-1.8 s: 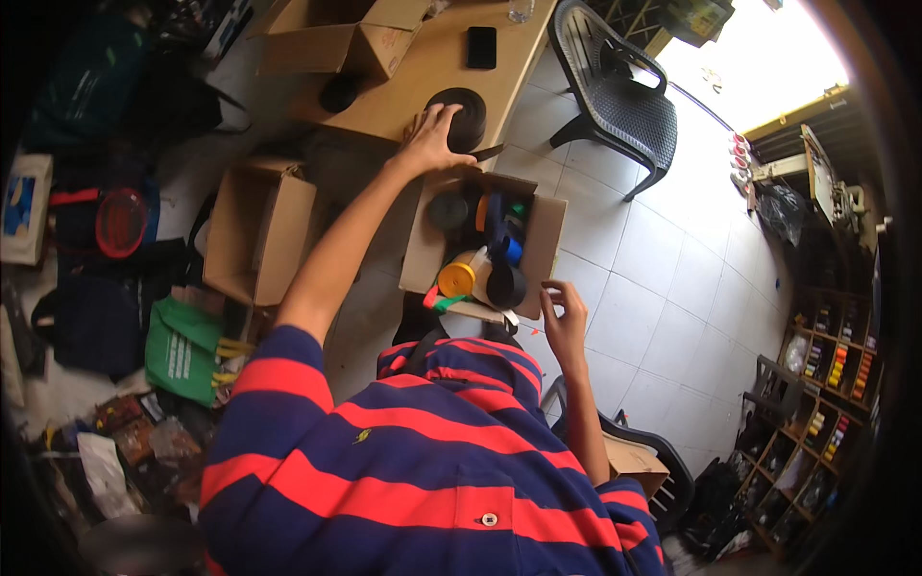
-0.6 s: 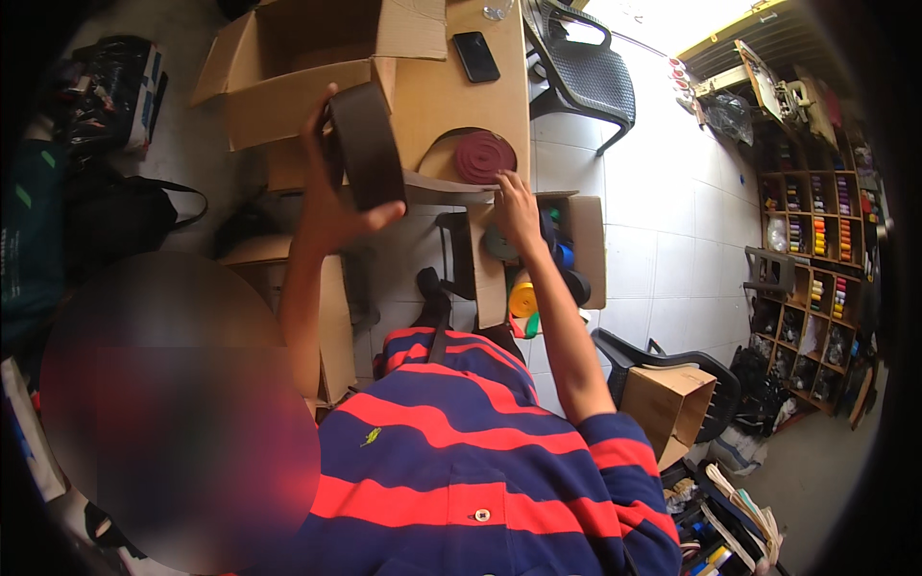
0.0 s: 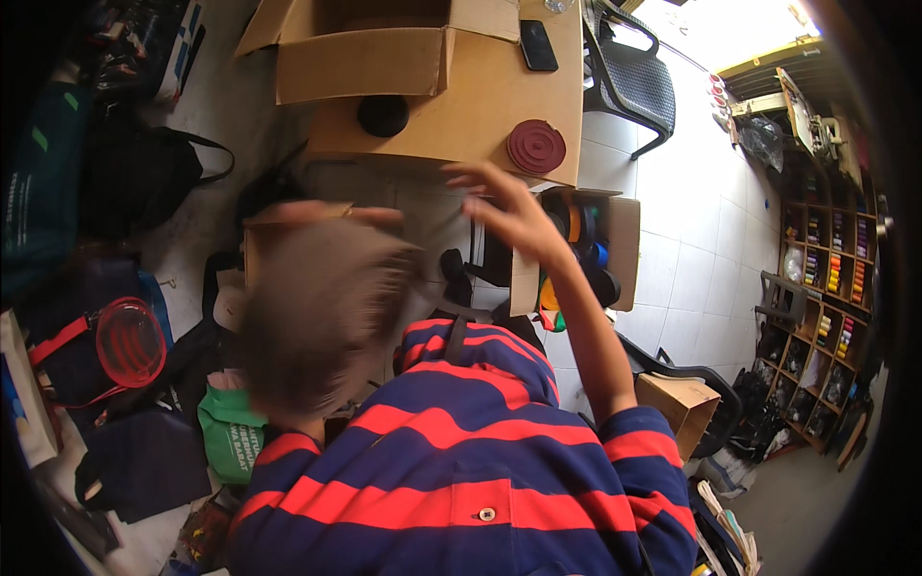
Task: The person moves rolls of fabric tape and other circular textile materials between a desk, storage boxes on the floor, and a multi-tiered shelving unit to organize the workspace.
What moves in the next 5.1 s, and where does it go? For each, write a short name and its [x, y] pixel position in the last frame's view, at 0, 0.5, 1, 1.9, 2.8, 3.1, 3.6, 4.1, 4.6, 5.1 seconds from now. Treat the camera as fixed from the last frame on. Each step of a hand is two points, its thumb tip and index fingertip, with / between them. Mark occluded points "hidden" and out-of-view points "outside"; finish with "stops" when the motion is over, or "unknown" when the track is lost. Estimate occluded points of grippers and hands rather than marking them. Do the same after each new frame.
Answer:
large dark brown tape roll: [326, 317] [508, 339] [577, 432] [555, 468] [519, 474] [544, 485] [578, 496] [631, 508] [662, 503] [699, 490]
left hand: [191, 290]/[278, 250] [486, 306]/[505, 311] [571, 445]/[573, 410] [551, 483]/[569, 444] [524, 493]/[552, 462] [562, 484]/[569, 461] [587, 511]/[608, 488] [646, 495]/[640, 485] [678, 505]/[683, 490] [708, 489]/[705, 480]
right hand: [462, 210]/[452, 173] [517, 358]/[526, 319] [585, 451]/[617, 421] [565, 497]/[598, 466] [507, 472]/[558, 478] [545, 511]/[573, 502] [583, 505]/[603, 503] [636, 527]/[642, 514] [658, 519]/[661, 514] [699, 499]/[701, 503]

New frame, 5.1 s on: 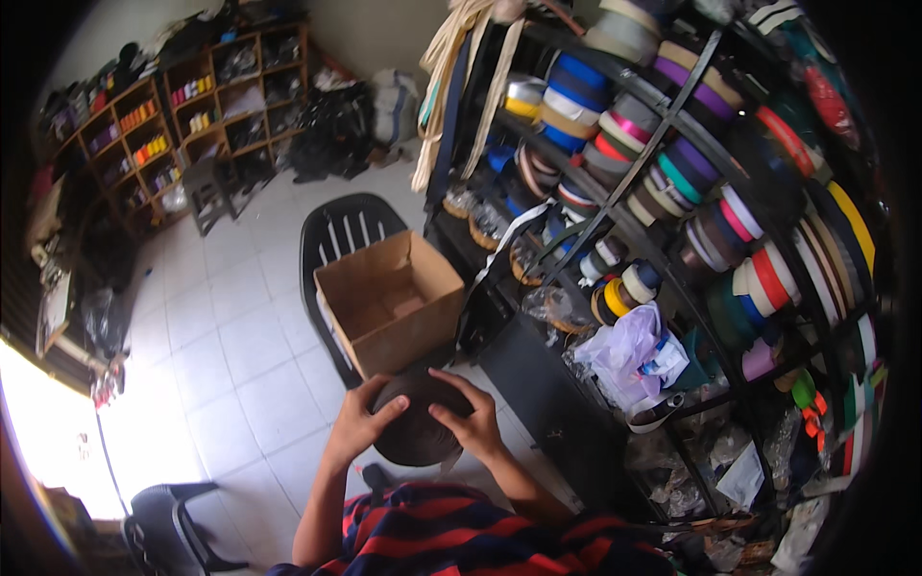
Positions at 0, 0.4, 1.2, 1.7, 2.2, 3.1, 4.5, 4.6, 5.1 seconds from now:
large dark brown tape roll: [419, 418] [424, 357] [672, 143] [751, 71] [755, 60] hidden hidden hidden hidden
left hand: [406, 399]/[399, 385] [372, 339]/[396, 338] [652, 137]/[651, 128] [704, 52]/[702, 33] [690, 37]/[691, 31] [645, 55]/[652, 40] outside outside outside
right hand: [431, 406]/[434, 371] [436, 372]/[476, 340] [656, 169]/[705, 164] [746, 66]/[776, 93] [738, 45]/[778, 78] [727, 85]/[759, 88] outside outside outside

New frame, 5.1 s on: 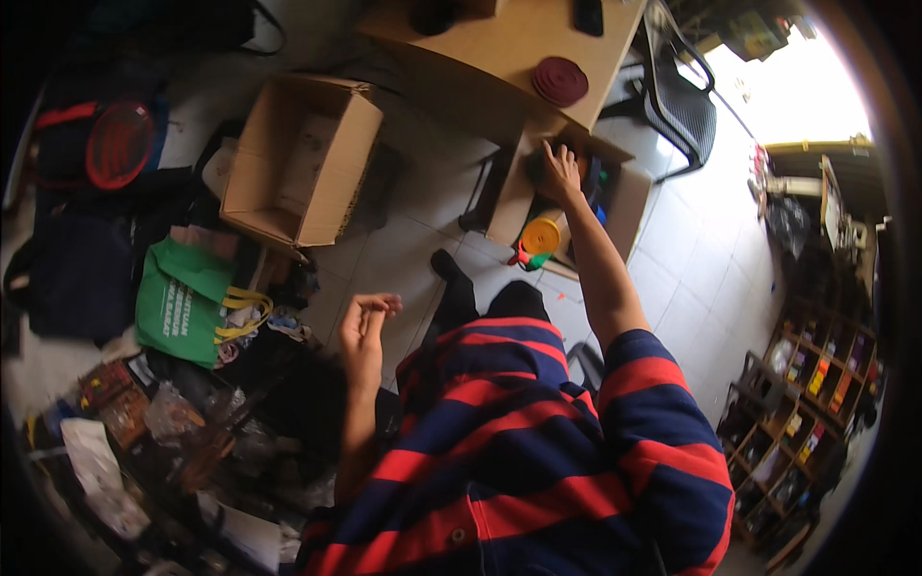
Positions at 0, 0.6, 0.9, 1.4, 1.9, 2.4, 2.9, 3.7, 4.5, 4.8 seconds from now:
olive green tape roll: [540, 170] [531, 243] [517, 234] [523, 228] [532, 222] stops
navy blue tape roll: [585, 178] [585, 178] [585, 178] [585, 178] [601, 182] [562, 213] [460, 154] [425, 153] [529, 131] [528, 149]
left hand: [383, 305]/[387, 307] [504, 240]/[501, 230] [510, 234]/[505, 220] [509, 230]/[506, 209] [505, 206]/[504, 193] [538, 225]/[566, 184] [436, 141]/[444, 127] [431, 105]/[439, 113] [486, 86]/[501, 97] [507, 101]/[513, 105]
right hand: [537, 185]/[543, 144] [503, 263]/[548, 230] [548, 234]/[567, 220] [557, 208]/[586, 190] [600, 191]/[606, 192] [565, 246]/[576, 224] [475, 197]/[491, 167] [435, 167]/[461, 156] [544, 149]/[546, 147] [539, 168]/[542, 162]

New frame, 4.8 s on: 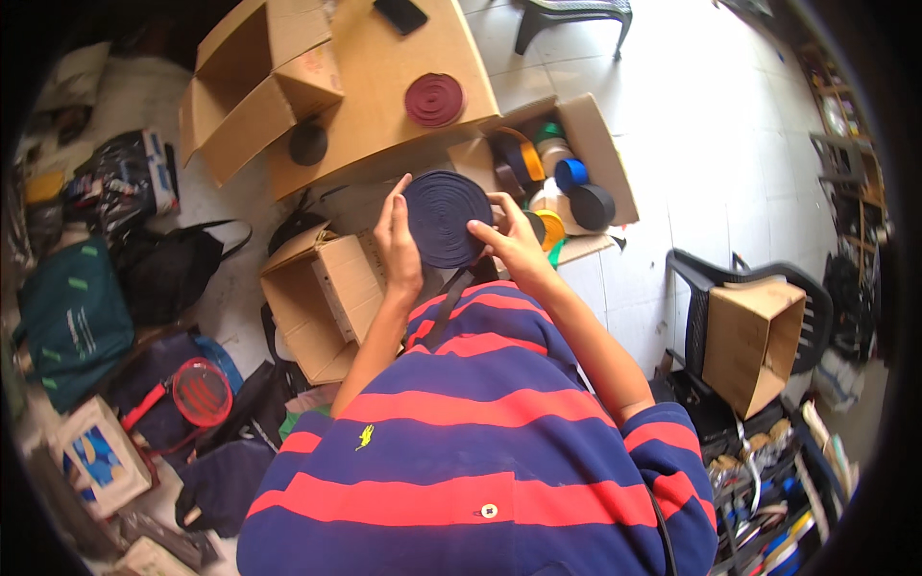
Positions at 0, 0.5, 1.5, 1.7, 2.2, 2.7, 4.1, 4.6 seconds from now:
olive green tape roll: [532, 228] [532, 228] [532, 228] [532, 228] [528, 222] [441, 176] [372, 120] [390, 118]
navy blue tape roll: [445, 219] [414, 158] [386, 123] stops
left hand: [397, 195]/[411, 181] [398, 174]/[383, 168] [360, 124]/[359, 126] [355, 130]/[354, 135] [374, 170]/[376, 171] [440, 177]/[443, 168] [389, 147]/[366, 104] [389, 134]/[386, 87]
right hand: [469, 221]/[475, 201] [427, 169]/[444, 161] [421, 189]/[439, 192] [475, 231]/[488, 233] [519, 244]/[548, 206] [446, 190]/[476, 158] [455, 227]/[470, 202] [485, 261]/[506, 251]

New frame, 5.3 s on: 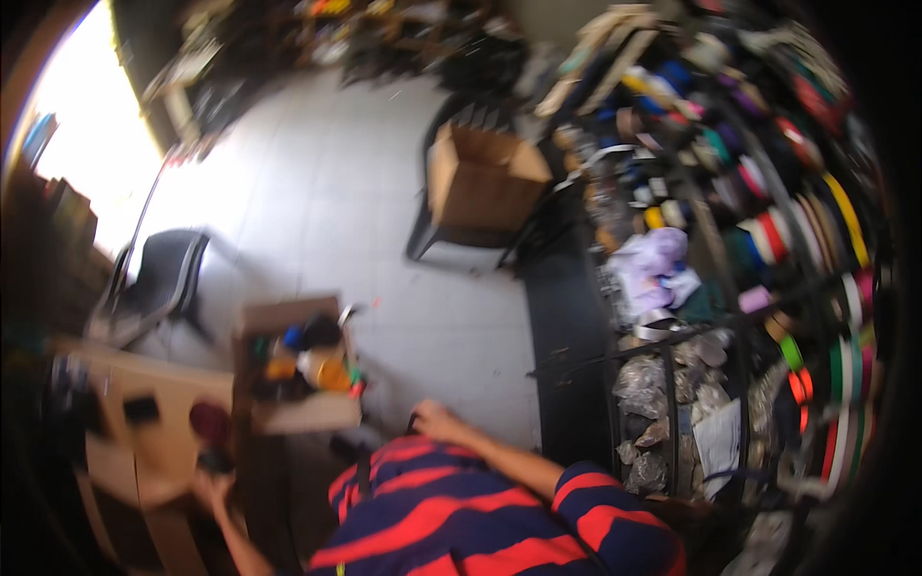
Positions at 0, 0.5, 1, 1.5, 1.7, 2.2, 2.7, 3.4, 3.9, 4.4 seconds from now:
yellow tape roll: [333, 376] [333, 376] [332, 374] [327, 382] [300, 390] [183, 424] [183, 430] [175, 431] [175, 431] [184, 424]
black tape roll: [323, 333] [323, 333] [323, 333] [323, 333] [323, 333] [330, 337] [248, 360] [197, 424] [212, 418] [211, 420]
left hand: [228, 478]/[199, 460] [234, 476]/[192, 457] [233, 479]/[189, 460] [258, 444]/[235, 434] [282, 408]/[280, 406] [174, 430]/[175, 425] [175, 436]/[170, 439] [195, 426]/[193, 426] [217, 425]/[199, 415] [177, 405]/[168, 398]
right hand: [411, 424]/[408, 414] [360, 441]/[358, 431] [341, 391]/[331, 380] [331, 389]/[330, 374] [301, 385]/[306, 382] [343, 338]/[328, 320] [249, 362]/[256, 336] [190, 392]/[197, 398] [212, 384]/[227, 391] [214, 399]/[216, 388]

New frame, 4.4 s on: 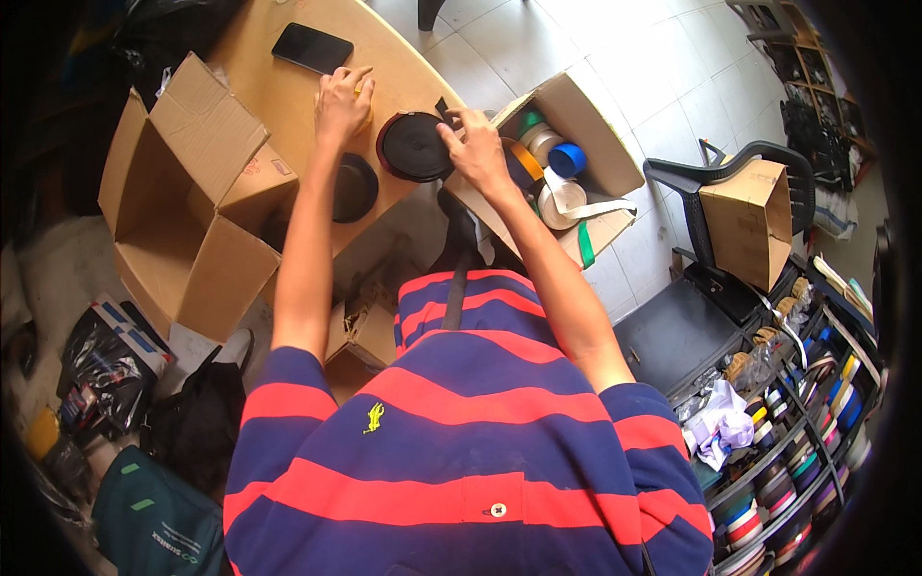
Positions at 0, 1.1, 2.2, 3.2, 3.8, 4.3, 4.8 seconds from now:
cream white tape roll: [562, 203] [562, 203] [554, 199] [597, 228] [567, 315] [559, 424] [405, 574]
left hand: [373, 84]/[364, 67] [427, 180]/[419, 114] [473, 211]/[466, 163] [547, 246]/[536, 223] [549, 299]/[548, 278] [543, 423]/[538, 385] outside
right hand: [441, 127]/[452, 115] [470, 128]/[473, 130] [561, 208]/[574, 182] [604, 224]/[603, 204] [575, 316]/[583, 292] [569, 439]/[577, 407] [612, 341]/[605, 331]

